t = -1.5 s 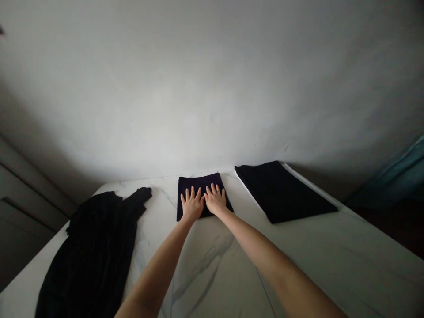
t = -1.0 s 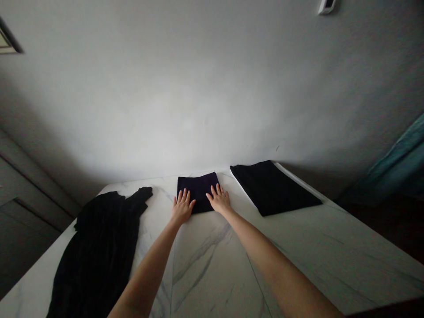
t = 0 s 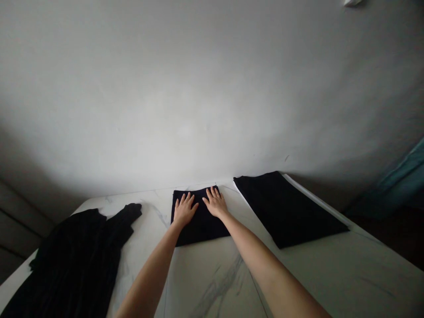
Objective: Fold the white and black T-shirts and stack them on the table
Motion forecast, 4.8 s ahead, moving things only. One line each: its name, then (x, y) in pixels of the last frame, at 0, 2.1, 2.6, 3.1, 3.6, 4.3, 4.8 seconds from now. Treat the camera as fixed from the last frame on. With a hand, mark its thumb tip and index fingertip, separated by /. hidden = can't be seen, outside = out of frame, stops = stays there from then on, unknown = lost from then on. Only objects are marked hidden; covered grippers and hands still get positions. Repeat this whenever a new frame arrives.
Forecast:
folded navy T-shirt: (200, 217) (276, 199) (289, 204) (294, 214) (279, 211) stops
left hand: (195, 203)/(193, 195) (260, 206)/(248, 197) (283, 220)/(275, 212) (288, 231)/(277, 222) (288, 202)/(281, 196) (280, 202)/(267, 193) (273, 210)/(260, 195)
right hand: (205, 198)/(208, 189) (289, 191)/(290, 196) (299, 195)/(298, 192) (306, 202)/(303, 198) (283, 191)/(280, 184) (277, 202)/(271, 192) unknown

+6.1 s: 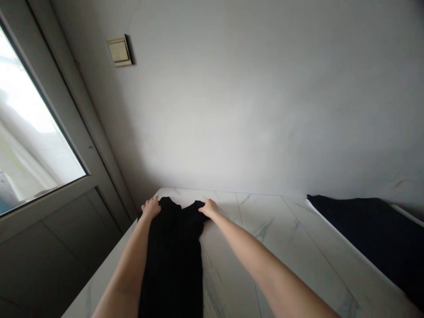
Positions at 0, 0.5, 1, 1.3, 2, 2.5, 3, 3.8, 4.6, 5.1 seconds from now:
black T-shirt: (174, 265) (180, 287) hidden hidden hidden (305, 279) (275, 262) (284, 291) (284, 280) (281, 278)
left hand: (159, 206)/(160, 198) (177, 206)/(175, 201) (232, 220)/(220, 219) (316, 170)/(282, 167) (316, 18)/(247, 78) (238, 191)/(231, 191) (227, 190)/(224, 191) (264, 221)/(259, 210) (229, 258)/(213, 248) (224, 250)/(218, 247)

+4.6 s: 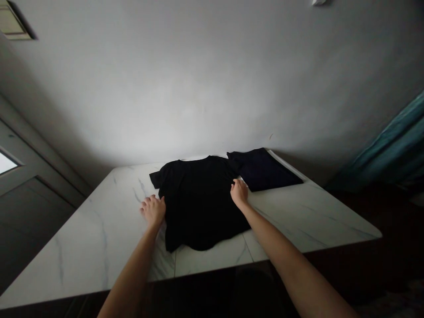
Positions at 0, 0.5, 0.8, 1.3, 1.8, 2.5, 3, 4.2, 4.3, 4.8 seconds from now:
black T-shirt: (200, 201) (201, 202) (201, 200) (200, 200) (202, 204) (203, 207) (202, 208) (200, 213) stops
left hand: (163, 197)/(154, 196) (162, 195)/(159, 195) (162, 201)/(155, 198) (172, 221)/(169, 214) (167, 229)/(168, 222) (167, 234)/(169, 226) (157, 245)/(160, 234) (178, 192)/(173, 184) (179, 190)/(174, 183) (184, 182)/(184, 174)
right hand: (233, 184)/(233, 181) (233, 181)/(236, 179) (234, 185)/(240, 182) (237, 204)/(239, 205) (244, 219)/(240, 214) (247, 228)/(239, 217) (239, 218)/(234, 212) (213, 183)/(216, 176) (211, 182)/(215, 176) (202, 179)/(202, 172)

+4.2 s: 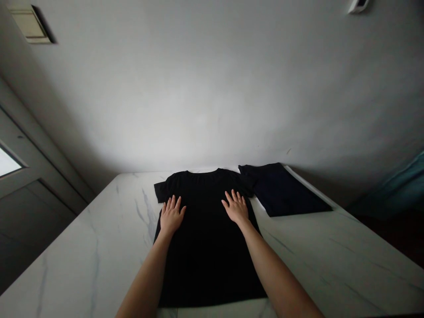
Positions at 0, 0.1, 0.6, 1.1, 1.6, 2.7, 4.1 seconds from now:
left hand: (183, 208)/(179, 198) (185, 206)/(180, 197) (191, 196)/(191, 187) (190, 191)/(188, 183) (192, 185)/(195, 177) (164, 180)/(160, 185) (158, 189)/(149, 184)
right hand: (223, 201)/(227, 192) (221, 199)/(226, 191) (211, 194)/(211, 185) (215, 187)/(218, 180) (211, 182)/(210, 176) (185, 177)/(183, 173) (162, 204)/(168, 192)

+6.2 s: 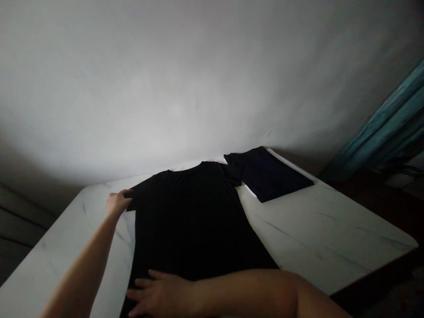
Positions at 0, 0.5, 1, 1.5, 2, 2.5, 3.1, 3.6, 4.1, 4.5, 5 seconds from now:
black T-shirt: (192, 234) (186, 223) (189, 225) (193, 226) (193, 231) (193, 231) (190, 227) (190, 231) (184, 223) stops
left hand: (132, 195)/(132, 189) (146, 179)/(143, 181) (142, 180)/(140, 181) (154, 175)/(152, 176) (165, 179)/(165, 173) (160, 209)/(160, 197) (133, 276)/(134, 260) (163, 254)/(170, 251) (237, 196)/(241, 198) (238, 195)/(243, 198) (241, 207)/(243, 208)
right hand: outside/(134, 306) (226, 165)/(226, 162) (223, 162)/(223, 162) (206, 163)/(207, 163) (191, 177)/(191, 171) (207, 191)/(210, 181) (239, 196)/(242, 196) (238, 199)/(241, 197) (240, 216)/(244, 218) (251, 230)/(259, 240) (260, 254)/(270, 261)

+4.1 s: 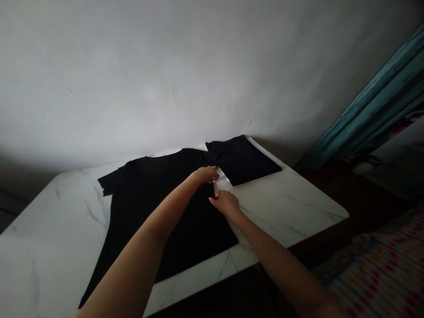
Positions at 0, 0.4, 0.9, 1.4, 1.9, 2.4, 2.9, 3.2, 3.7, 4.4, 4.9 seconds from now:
left hand: (211, 181)/(214, 183) (212, 180)/(217, 183) (213, 191)/(215, 192) (199, 181)/(205, 175) (151, 217)/(149, 201) (141, 198)/(134, 188) (144, 178)/(143, 171) (138, 174)/(133, 169) (135, 170)/(137, 163) (148, 198)/(147, 187) (135, 236)/(138, 219)
right hand: (211, 198)/(215, 201) (218, 210)/(225, 218) (223, 229)/(230, 234) (208, 198)/(208, 190) (196, 192)/(204, 179) (157, 194)/(162, 182) (174, 170)/(178, 163) (185, 162)/(189, 155) (185, 157)/(187, 151) (154, 193)/(163, 181) (191, 212)/(200, 196)

